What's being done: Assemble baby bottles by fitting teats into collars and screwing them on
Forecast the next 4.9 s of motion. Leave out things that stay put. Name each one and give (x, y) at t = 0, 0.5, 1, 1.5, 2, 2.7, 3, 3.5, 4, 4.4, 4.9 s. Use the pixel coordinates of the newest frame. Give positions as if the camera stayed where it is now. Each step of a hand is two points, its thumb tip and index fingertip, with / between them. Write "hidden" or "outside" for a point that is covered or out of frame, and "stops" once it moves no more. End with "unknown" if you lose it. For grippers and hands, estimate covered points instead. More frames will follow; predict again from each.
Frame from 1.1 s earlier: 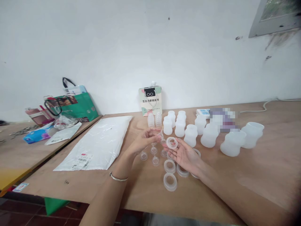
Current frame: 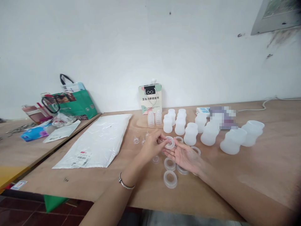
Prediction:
clear silicone teat: (168, 142) (169, 141) (174, 144) (173, 142) (173, 144) (169, 141) (168, 136) (163, 132) (154, 126) (156, 127) (155, 129)
translucent screw collar: (170, 143) (170, 141) (174, 144) (174, 143) (173, 144) (170, 143) (168, 137) (165, 133) (157, 126) (160, 128) (160, 131)
frosted baby bottle body: (190, 134) (190, 134) (190, 134) (190, 134) (190, 134) (190, 134) (190, 133) (188, 130) (176, 137) stops
left hand: (169, 140)/(166, 142) (176, 150)/(175, 134) (179, 154)/(179, 135) (176, 148)/(174, 138) (176, 150)/(174, 139) (174, 146)/(174, 135) (172, 142)/(170, 133) (168, 137)/(163, 124) (158, 127)/(158, 125) (159, 129)/(159, 127) (165, 132)/(164, 128)
right hand: (172, 138)/(166, 139) (174, 137)/(169, 138) (173, 145)/(172, 142) (173, 147)/(170, 141) (172, 147)/(171, 143) (185, 132)/(189, 124) (183, 133)/(196, 123) (183, 133)/(193, 123) (174, 144)/(178, 134) (174, 143)/(174, 131) (176, 143)/(175, 132)

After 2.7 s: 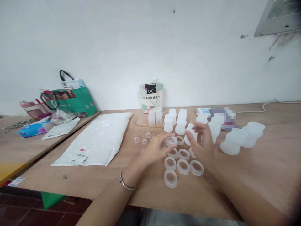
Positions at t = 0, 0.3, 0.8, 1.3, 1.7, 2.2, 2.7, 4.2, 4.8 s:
clear silicone teat: (171, 141) (169, 135) (164, 131) (156, 125) (157, 126) (157, 128) (161, 129) (163, 130) (165, 125)
translucent screw collar: (171, 142) (170, 137) (166, 132) (159, 125) (161, 127) (161, 130) (165, 132) (167, 133) (169, 129)
frosted baby bottle body: (190, 134) (191, 133) (190, 130) (177, 136) (175, 136) (176, 137) (180, 139) (182, 143) (181, 140)
left hand: (176, 146)/(176, 135) (174, 141)/(172, 133) (170, 136)/(165, 123) (159, 126)/(159, 124) (161, 128)/(160, 126) (166, 131)/(165, 128) (168, 137)/(168, 127) (171, 136)/(170, 131) (158, 127)/(165, 123)
right hand: (187, 132)/(191, 123) (184, 133)/(197, 123) (184, 133)/(194, 123) (175, 143)/(180, 133) (175, 142)/(175, 130) (177, 143)/(177, 131) (179, 145)/(177, 133) (180, 148)/(179, 135) (184, 141)/(178, 135)

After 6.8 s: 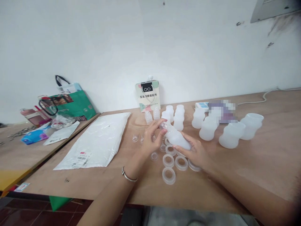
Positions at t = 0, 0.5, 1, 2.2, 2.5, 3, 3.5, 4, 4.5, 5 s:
clear silicone teat: (165, 126) (168, 121) (128, 102) (132, 107) stops
translucent screw collar: (168, 130) (170, 124) (130, 106) (133, 110) stops
frosted baby bottle body: (179, 140) (179, 136) (133, 114) (135, 116) stops
clear bottle cap: (164, 126) (168, 121) (129, 103) (132, 107) stops
clear silicone teat: (154, 156) (154, 156) (154, 156) (154, 156) (154, 156) (154, 154) (155, 127) (169, 135) (169, 140) (169, 142)
translucent screw collar: (182, 163) (182, 163) (182, 163) (182, 162) (180, 161) (168, 136) (171, 138) (169, 141) stops
left hand: (166, 131)/(167, 122) (182, 145)/(179, 129) (135, 111)/(130, 109) (154, 133)/(161, 131) (162, 164)/(165, 153) (153, 159)/(159, 159) (154, 127)/(160, 123) (164, 135)/(167, 135) (171, 149)/(171, 141) (172, 150)/(170, 132)
right hand: (174, 145)/(173, 132) (175, 143)/(180, 129) (176, 144)/(175, 134) (180, 172)/(177, 163) (182, 166)/(177, 159) (172, 133)/(166, 132) (174, 136)/(169, 133) (173, 138)/(167, 135) (174, 134)/(168, 135) (171, 143)/(170, 139)

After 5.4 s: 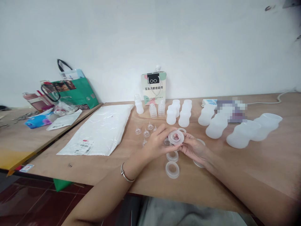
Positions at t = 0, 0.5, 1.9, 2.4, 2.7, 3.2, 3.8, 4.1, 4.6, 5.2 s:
clear silicone teat: (176, 137) (175, 133) (172, 134) (168, 128) (159, 120) (160, 124) (161, 122) (163, 117) (163, 119) (164, 119)
translucent screw collar: (176, 137) (176, 134) (172, 135) (169, 129) (164, 120) (165, 125) (164, 124) (167, 122) (168, 123) (168, 125)
frosted baby bottle body: (184, 117) (184, 117) (184, 117) (184, 117) (180, 127) (181, 130) (181, 132) (182, 133) (183, 135) (180, 141)
left hand: (180, 145)/(179, 130) (180, 140)/(178, 129) (176, 140)/(173, 131) (175, 134)/(169, 123) (165, 122)/(165, 118) (168, 125)/(166, 123) (170, 129)/(168, 121) (166, 126)/(162, 114) (163, 125)/(162, 117) (172, 131)/(172, 125)
right hand: (177, 136)/(176, 135) (176, 135)/(175, 133) (185, 125)/(190, 116) (180, 120)/(187, 115) (179, 131)/(183, 120) (182, 136)/(180, 123) (177, 138)/(177, 124) (180, 140)/(179, 126) (181, 140)/(181, 127) (183, 137)/(173, 135)

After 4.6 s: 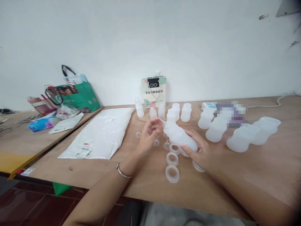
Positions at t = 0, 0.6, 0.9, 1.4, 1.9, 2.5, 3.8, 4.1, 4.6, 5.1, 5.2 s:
clear silicone teat: (162, 122) (163, 123) (167, 127) (171, 127) (178, 121) (176, 120) (174, 121) (128, 93) (133, 103) (134, 104) (134, 106)
translucent screw collar: (167, 127) (167, 129) (171, 133) (173, 134) (179, 129) (178, 129) (176, 127) (132, 97) (134, 107) (135, 108) (135, 110)
frosted baby bottle body: (182, 138) (179, 145) (179, 149) (180, 152) (182, 147) (182, 147) (180, 143) (139, 105) (136, 114) stops
clear bottle cap: (153, 112) (153, 112) (153, 112) (153, 112) (153, 112) (169, 117) (174, 123) (129, 95) (133, 104) stops
left hand: (162, 129)/(161, 121) (171, 135)/(171, 128) (176, 138)/(176, 133) (174, 142)/(177, 134) (155, 109)/(150, 106) (171, 121)/(171, 108) (184, 146)/(178, 116) (142, 105)/(128, 92) (138, 113)/(129, 103) (140, 114)/(128, 106) (138, 108)/(129, 102)
right hand: (181, 144)/(180, 131) (182, 141)/(173, 139) (172, 151)/(171, 143) (173, 153)/(172, 147) (174, 147)/(171, 134) (173, 148)/(171, 135) (172, 148)/(175, 133) (180, 138)/(185, 128) (184, 135)/(184, 131) (187, 131)/(186, 129) (185, 132)/(184, 134)

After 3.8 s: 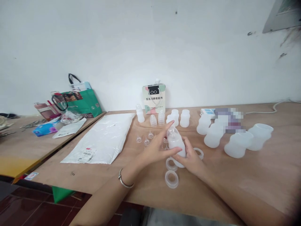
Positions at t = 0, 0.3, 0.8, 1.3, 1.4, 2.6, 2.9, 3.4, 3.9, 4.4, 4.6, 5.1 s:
clear silicone teat: (171, 129) (131, 103) (134, 110) (135, 111) stops
translucent screw collar: (173, 134) (134, 107) (136, 114) (136, 115) stops
frosted baby bottle body: (177, 149) (140, 113) (137, 120) stops
clear bottle cap: (171, 130) (131, 104) (135, 110) (135, 112) stops
clear silicone teat: (166, 151) (166, 151) (166, 151) (166, 151) (166, 151) (165, 139) (163, 132) (174, 140) (175, 141) (174, 143) stops
translucent screw collar: (174, 154) (174, 154) (174, 154) (174, 154) (174, 154) (179, 140) (177, 141) (177, 142) (176, 141) (175, 143) (175, 143) (173, 145)
left hand: (181, 152)/(175, 123) (142, 112)/(130, 100) (139, 119)/(130, 110) (141, 120)/(129, 112) (139, 114)/(130, 109) (163, 142)/(171, 134) (162, 132)/(163, 129) (173, 144)/(175, 142) (175, 148)/(177, 142) (177, 150)/(177, 143) (177, 151)/(176, 142) (177, 151)/(172, 134)
right hand: (171, 153)/(174, 139) (179, 144)/(183, 134) (182, 141)/(182, 137) (185, 137)/(184, 135) (183, 138)/(182, 140) (183, 138)/(175, 137) (182, 139)/(174, 137) (180, 140)/(172, 137) (180, 140)/(174, 138) (178, 146)/(174, 141) (177, 146)/(174, 140) (175, 147)/(175, 145)

